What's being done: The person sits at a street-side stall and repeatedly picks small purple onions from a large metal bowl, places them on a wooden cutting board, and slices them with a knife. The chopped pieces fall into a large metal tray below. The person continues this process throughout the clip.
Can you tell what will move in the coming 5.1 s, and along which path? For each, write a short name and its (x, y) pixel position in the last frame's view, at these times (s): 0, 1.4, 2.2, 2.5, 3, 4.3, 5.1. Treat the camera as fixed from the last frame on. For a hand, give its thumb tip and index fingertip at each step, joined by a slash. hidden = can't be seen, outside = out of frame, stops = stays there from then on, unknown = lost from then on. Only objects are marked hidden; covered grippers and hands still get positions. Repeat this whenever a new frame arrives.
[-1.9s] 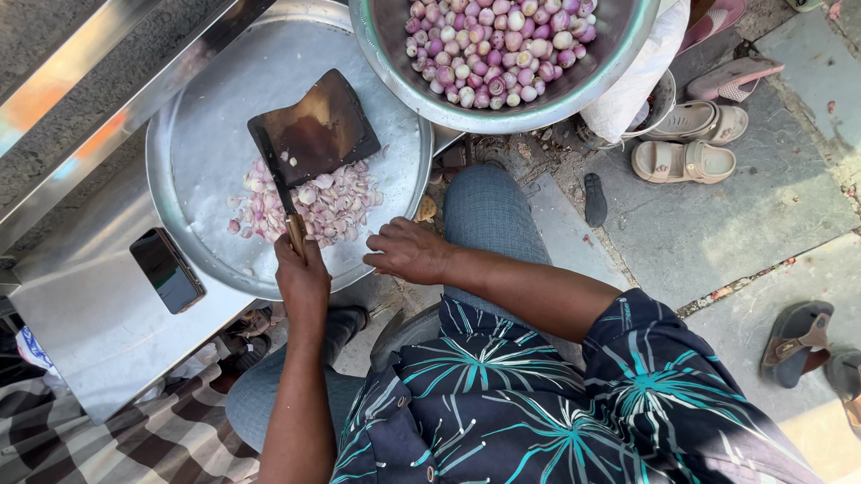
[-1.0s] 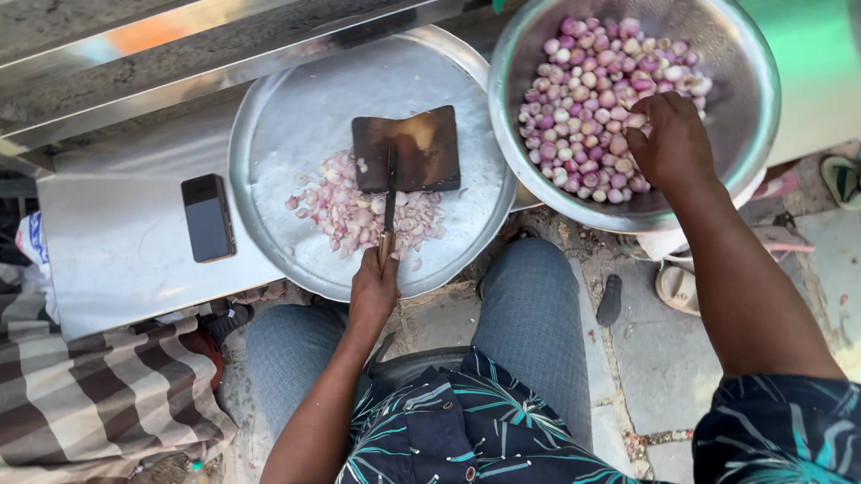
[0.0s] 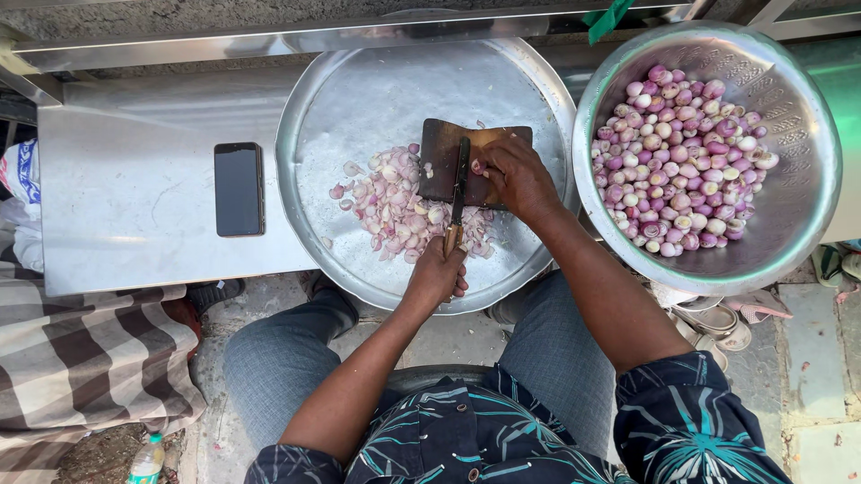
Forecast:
knife with wooden handle: (457, 202) (465, 195) (476, 194) (471, 192) (458, 189) (474, 194) (433, 215)
left hand: (463, 249)/(458, 250) (472, 245)/(455, 240) (478, 241)/(464, 239) (476, 239)/(465, 236) (461, 244)/(445, 236) (481, 244)/(472, 240) (439, 246)/(423, 239)
right hand: (481, 172)/(482, 161) (477, 172)/(476, 166) (483, 171)/(481, 163) (483, 171)/(482, 164) (486, 174)/(474, 166) (484, 175)/(481, 169) (504, 158)/(530, 125)

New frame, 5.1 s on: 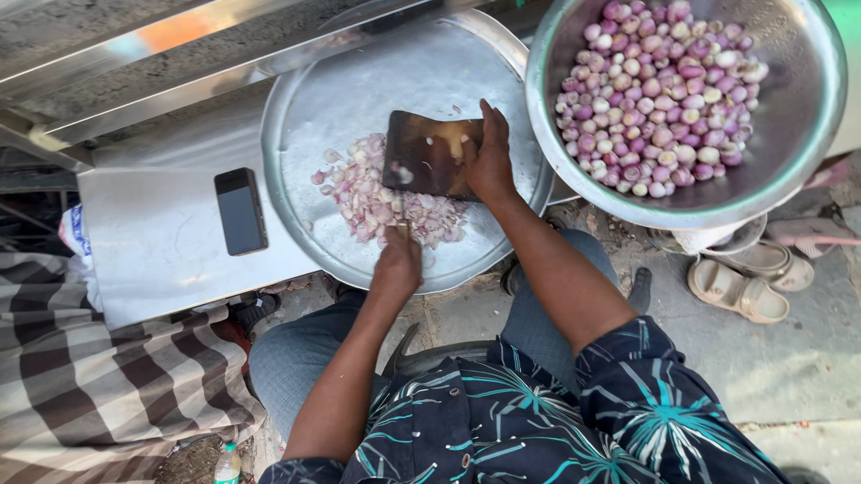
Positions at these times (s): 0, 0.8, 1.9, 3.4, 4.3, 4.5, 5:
knife with wooden handle: (402, 208) (421, 221) (423, 199) (431, 186) (437, 183) stops
left hand: (412, 238)/(398, 234) (424, 270)/(409, 270) (431, 243)/(421, 247) (432, 235)/(421, 233) (442, 232)/(431, 231) stops
right hand: (465, 138)/(484, 99) (592, 129)/(581, 117) (448, 174)/(440, 162) (445, 168)/(444, 164) (449, 167)/(448, 163) (448, 165)/(446, 161) (444, 164)/(440, 157)

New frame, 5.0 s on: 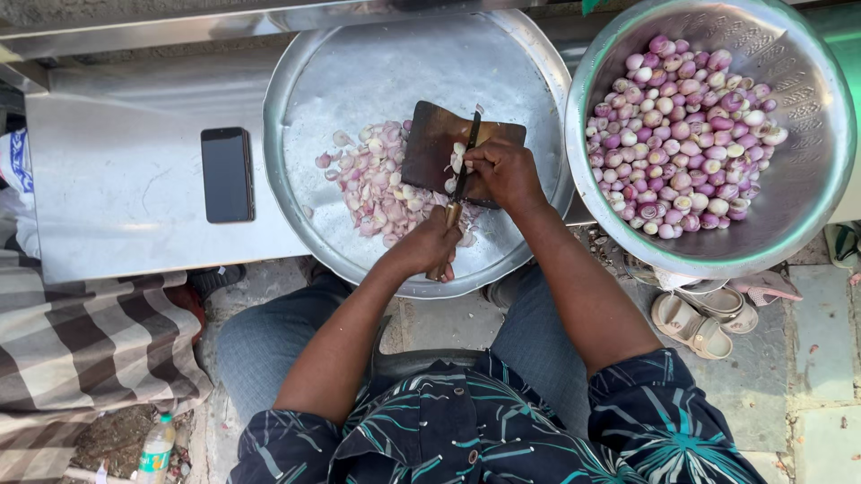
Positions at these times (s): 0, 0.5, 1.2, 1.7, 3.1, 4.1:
knife with wooden handle: (463, 177) (454, 182) (461, 178) (449, 176) (405, 206) (435, 200)
left hand: (460, 228)/(451, 226) (452, 230)/(437, 227) (462, 230)/(448, 228) (455, 224)/(440, 224) (413, 257)/(401, 262) (438, 246)/(428, 245)
right hand: (470, 162)/(468, 154) (470, 163)/(469, 159) (472, 166)/(470, 162) (476, 167)/(477, 161) (550, 176)/(559, 170) (444, 182)/(443, 179)

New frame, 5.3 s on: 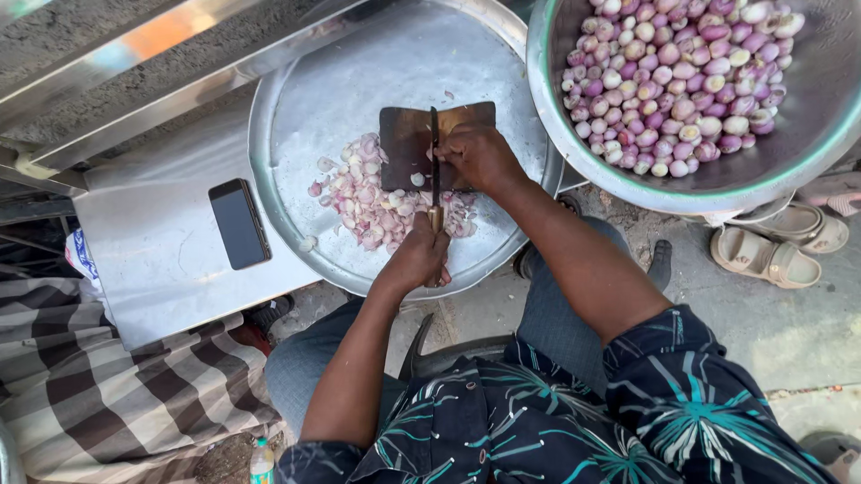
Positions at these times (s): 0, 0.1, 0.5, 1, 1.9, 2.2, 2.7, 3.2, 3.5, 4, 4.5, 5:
knife with wooden handle: (436, 181) (442, 178) (437, 175) (425, 179) (435, 172) (437, 169) (432, 173) (443, 176) (443, 182) (387, 197) (404, 206) (415, 214)
left hand: (447, 232)/(435, 228) (449, 233)/(437, 229) (448, 228)/(442, 225) (434, 227)/(419, 224) (449, 222)/(434, 222) (452, 221)/(437, 219) (448, 219)/(438, 218) (453, 227)/(438, 226) (456, 226)/(442, 228) (413, 246)/(395, 247) (423, 257)/(412, 262) (430, 264)/(421, 270)
right hand: (442, 156)/(444, 154) (442, 153)/(441, 151) (442, 157)/(441, 152) (447, 156)/(438, 153) (442, 156)/(444, 154) (444, 157)/(443, 152) (446, 152)/(436, 143) (464, 137)/(447, 117) (468, 134)/(451, 111) (461, 128)/(446, 111) (540, 98)/(542, 81) (641, 82)/(632, 71)

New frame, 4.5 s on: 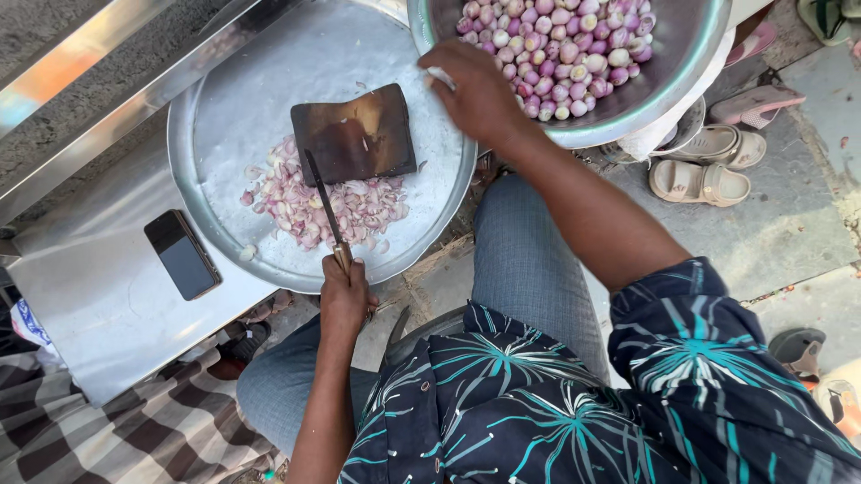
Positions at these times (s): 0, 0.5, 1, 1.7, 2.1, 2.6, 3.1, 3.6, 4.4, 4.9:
knife with wooden handle: (330, 215) (343, 221) (366, 209) (346, 203) (358, 180) (354, 182) (355, 170) (362, 167) (366, 170) (349, 174)
small purple onion: hidden hidden (526, 36) (363, 151) (359, 148) (356, 149) (352, 146) (361, 145) stops
left hand: (360, 262)/(350, 269) (368, 268)/(361, 276) (385, 250)/(374, 249) (371, 243)/(363, 247) (380, 222)/(371, 227) (373, 231)/(363, 232) (377, 218)/(365, 220) (386, 220)/(373, 219) (387, 217)/(380, 219) (374, 222)/(361, 220)
right hand: (432, 84)/(428, 66) (534, 50)/(525, 41) (527, 45)/(524, 26) (367, 155)/(364, 146) (359, 154)/(361, 145) (362, 148)/(356, 144) (354, 146)/(352, 145) (368, 148)/(364, 144) (363, 149)/(357, 144) (366, 147)/(354, 145)

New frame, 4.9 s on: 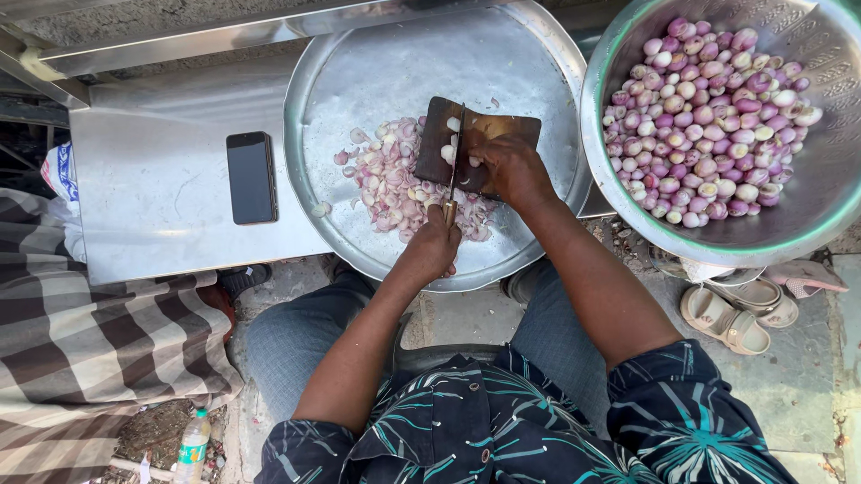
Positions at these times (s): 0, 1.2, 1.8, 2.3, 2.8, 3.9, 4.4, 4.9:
knife with wooden handle: (453, 177) (464, 181) (465, 185) (440, 181) (423, 216) (430, 225) (439, 223) (431, 235)
left hand: (458, 230)/(443, 223) (469, 230)/(452, 223) (472, 230)/(464, 224) (447, 230)/(433, 229) (430, 262)/(414, 264) (433, 276)/(417, 273) (440, 274)/(426, 269) (437, 282)/(422, 278)

